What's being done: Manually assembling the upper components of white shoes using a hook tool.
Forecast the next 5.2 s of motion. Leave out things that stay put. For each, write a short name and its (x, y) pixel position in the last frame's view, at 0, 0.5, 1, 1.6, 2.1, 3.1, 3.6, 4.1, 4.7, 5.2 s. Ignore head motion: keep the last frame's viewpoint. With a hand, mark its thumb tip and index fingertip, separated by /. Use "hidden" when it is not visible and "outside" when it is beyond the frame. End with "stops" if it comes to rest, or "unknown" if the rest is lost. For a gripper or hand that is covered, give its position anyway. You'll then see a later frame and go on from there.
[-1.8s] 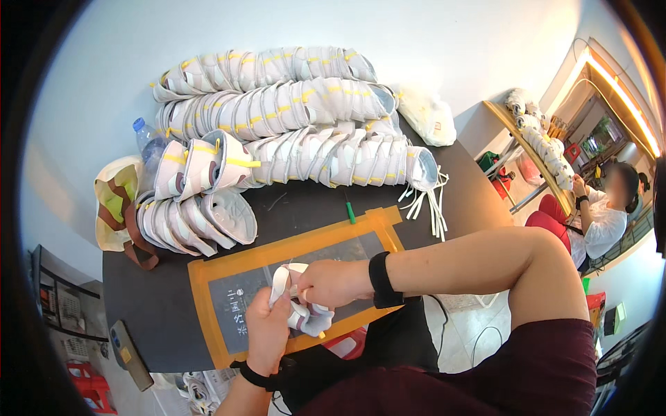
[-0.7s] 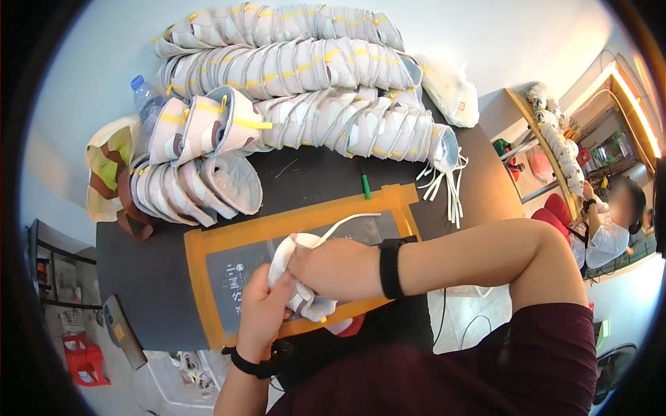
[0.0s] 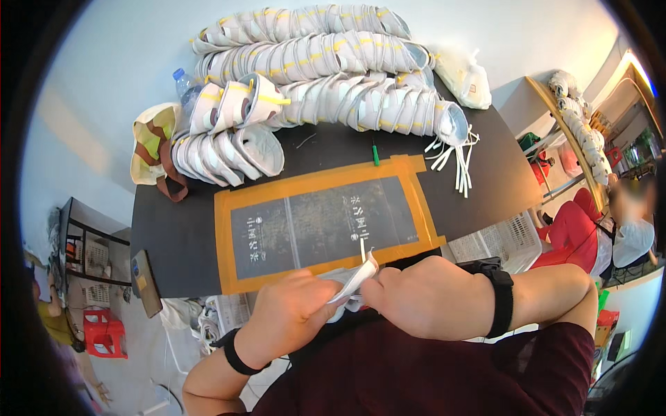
white and pink shoe upper: (350, 285) (346, 310) (337, 300) (334, 321) (327, 302) (313, 285) (329, 300) (314, 287) (304, 284) (313, 301)
wooden-handled hook tool: hidden hidden (363, 308) (354, 311) (340, 313) (327, 305) (350, 255) (346, 300) (340, 303) (363, 278)
white flat shoelace: (363, 252) (365, 276) hidden hidden hidden hidden (325, 291) (330, 313) (328, 318) (309, 309)
left hand: (340, 304)/(334, 297) (349, 321)/(337, 317) (330, 337)/(340, 331) (320, 343)/(331, 341) (324, 337)/(333, 332) (319, 329)/(329, 322) (319, 327)/(332, 318) (310, 309)/(306, 301) (305, 309)/(305, 296) (292, 310)/(297, 296)
right hand: (388, 306)/(385, 293) (382, 318)/(386, 306) (354, 329)/(347, 313) (349, 328)/(344, 323) (346, 315)/(341, 301) (338, 299)/(337, 290) (345, 261)/(343, 252) (338, 314)/(317, 296) (339, 306)/(341, 300) (357, 293)/(350, 290)

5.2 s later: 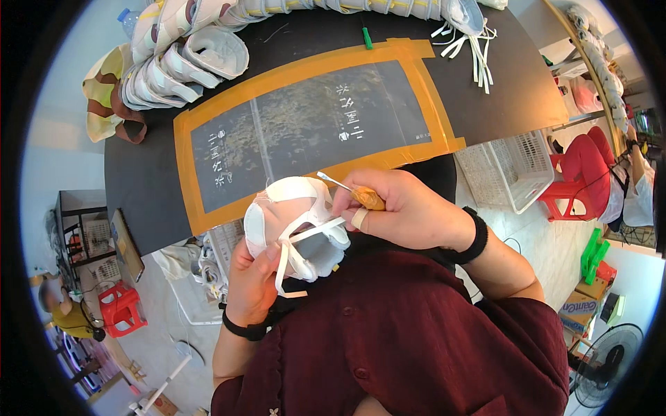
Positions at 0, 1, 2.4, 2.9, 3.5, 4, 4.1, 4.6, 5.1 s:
white and pink shoe upper: (298, 229) (305, 228) (306, 238) (296, 222) (308, 224) (338, 200) (339, 202) (339, 238) (337, 251)
wooden-handled hook tool: (359, 193) (349, 253) (397, 257) (382, 214) (385, 193) (360, 242) (362, 242) (384, 277) (384, 293)
white flat shoelace: (291, 241) (290, 236) (294, 255) (293, 246) (302, 247) (320, 222) (322, 221) (304, 229) (307, 245)
left hand: (272, 244)/(277, 224) (300, 235)/(309, 199) (282, 259)/(287, 208) (268, 245)/(262, 194) (283, 249)/(273, 213) (323, 222)/(328, 200) (330, 221)/(335, 200) (338, 240)/(351, 217) (333, 256)/(345, 224)
right hand: (352, 216)/(341, 212) (337, 243)/(322, 230) (378, 233)/(363, 223) (362, 239)/(361, 235) (362, 211)/(361, 205) (366, 230)/(356, 215) (364, 229)/(357, 215) (369, 257)/(362, 248) (375, 267)/(361, 257)

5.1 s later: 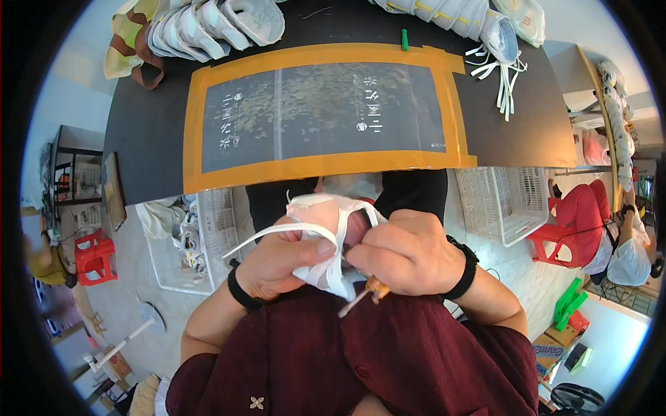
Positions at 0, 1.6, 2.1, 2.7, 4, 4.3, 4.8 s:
white and pink shoe upper: (331, 239) (302, 193) (302, 198) (285, 201) (298, 210) (301, 218) (274, 181)
wooden-handled hook tool: (370, 291) (387, 207) (413, 161) (348, 179) (344, 170) (339, 175) (347, 171)
white flat shoelace: (302, 227) (284, 206) (295, 190) (290, 220) (341, 194) (327, 196) (315, 181)
left hand: (326, 243)/(344, 214) (274, 190)/(271, 157) (302, 194)/(288, 171) (292, 181)/(285, 160) (290, 229)/(280, 182) (290, 255)/(288, 194) (287, 215)/(275, 168)
right hand: (366, 263)/(355, 250) (361, 223)/(363, 222) (382, 180)/(381, 180) (317, 228)/(318, 160) (335, 189)/(309, 168) (331, 190)/(306, 178) (322, 184)/(319, 173)

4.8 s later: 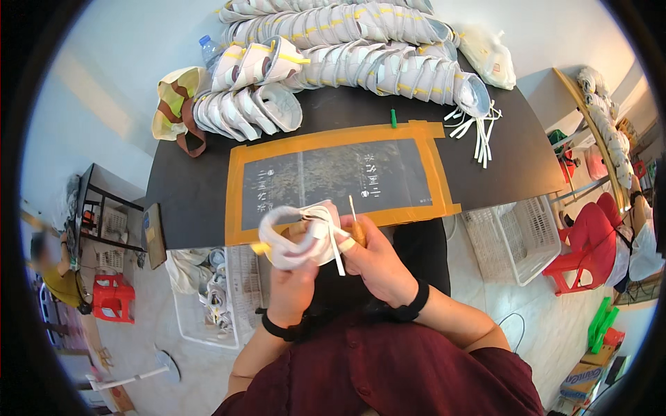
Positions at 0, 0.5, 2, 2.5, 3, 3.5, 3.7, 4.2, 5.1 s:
white and pink shoe upper: (302, 235) (324, 237) (304, 215) (307, 211) (308, 209) (313, 213) (314, 214) (314, 212) (307, 176)
wooden-handled hook tool: (357, 227) (375, 249) (409, 192) (400, 199) (346, 224) (353, 213) (354, 215) (355, 215) (345, 206)
white flat shoelace: (333, 235) (353, 254) (341, 210) (331, 213) (322, 218) (324, 223) (327, 225) (330, 222) (339, 185)
left hand: (312, 260)/(302, 225) (289, 228)/(323, 203) (297, 228)/(295, 204) (298, 222)/(299, 198) (306, 219)/(305, 198) (314, 227)/(307, 202) (317, 230)/(310, 204) (325, 233)/(315, 207) (318, 195)/(311, 176)
right hand: (338, 236)/(336, 230) (359, 250)/(352, 233) (385, 196)/(380, 191) (375, 213)/(372, 210) (337, 225)/(335, 218) (339, 224)/(335, 217) (343, 229)/(338, 221) (339, 227)/(338, 220) (354, 212)/(345, 197)

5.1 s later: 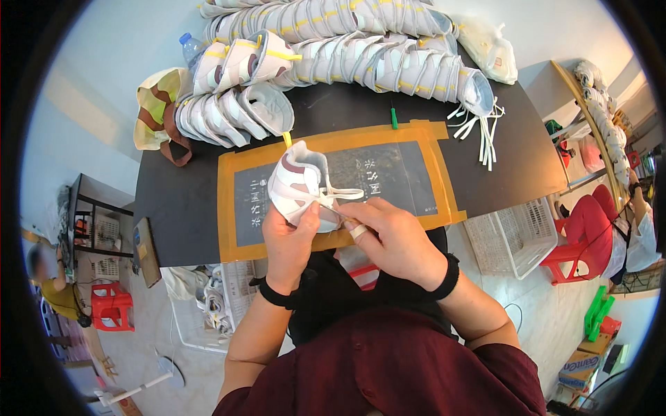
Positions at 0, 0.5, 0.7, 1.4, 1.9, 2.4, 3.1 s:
white and pink shoe upper: (302, 187) (311, 189) (321, 183) (328, 176) (328, 174) (320, 174) (329, 179)
wooden-handled hook tool: (346, 219) (350, 218) (350, 209) hidden hidden hidden (356, 239)
white flat shoelace: (337, 194) (344, 199) (340, 196) hidden hidden hidden (346, 207)
left hand: (314, 207)/(306, 186) (323, 209)/(317, 195) (326, 204)/(321, 195) (325, 205)/(319, 206) (323, 202)/(319, 204) (318, 197)/(315, 203) (327, 202)/(327, 198)
right hand: (355, 226)/(344, 209) (365, 227)/(351, 212) (361, 220)/(348, 210) (350, 211)/(339, 206) (344, 209)/(343, 206) (337, 206)/(337, 201) (377, 254)/(376, 244)

